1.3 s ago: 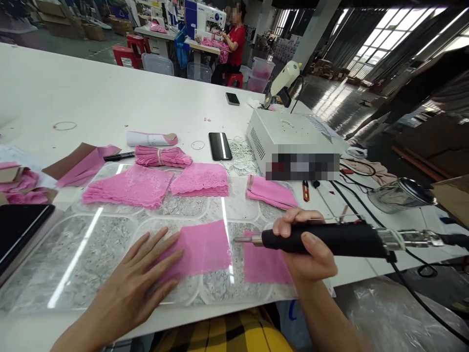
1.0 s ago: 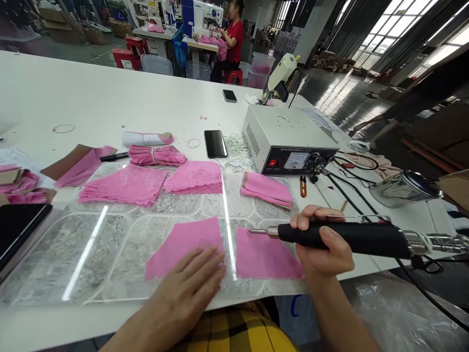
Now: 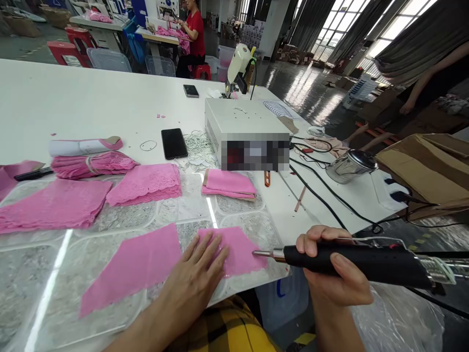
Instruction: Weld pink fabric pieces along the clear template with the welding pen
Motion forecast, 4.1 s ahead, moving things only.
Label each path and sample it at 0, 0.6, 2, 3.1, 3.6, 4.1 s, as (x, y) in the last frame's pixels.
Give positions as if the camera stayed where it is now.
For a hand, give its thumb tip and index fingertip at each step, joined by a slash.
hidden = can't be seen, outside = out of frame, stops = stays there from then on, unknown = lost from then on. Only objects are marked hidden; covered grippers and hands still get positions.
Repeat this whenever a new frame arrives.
black welding pen with metal tip: (353, 262) (375, 273) (323, 240) (380, 272) (377, 270) (357, 258)
left hand: (221, 267)/(230, 248) (232, 268)/(238, 246) (235, 271)/(237, 248) (233, 267)/(239, 246) stops
right hand: (335, 255)/(328, 239) (357, 269)/(345, 248) (304, 232)/(303, 220) (355, 265)/(347, 247) (351, 262)/(345, 247) (334, 253)/(328, 239)

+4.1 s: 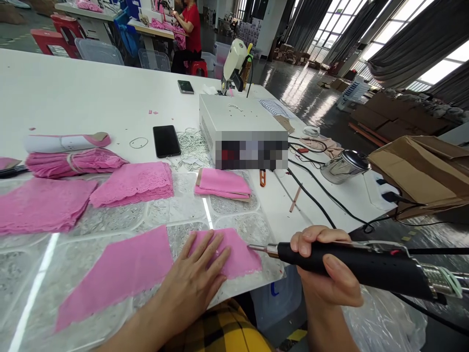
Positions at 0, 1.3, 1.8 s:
black welding pen with metal tip: (353, 264) (330, 248) (315, 238)
right hand: (329, 258)/(323, 243) (309, 242)/(306, 228) (292, 230)/(291, 219)

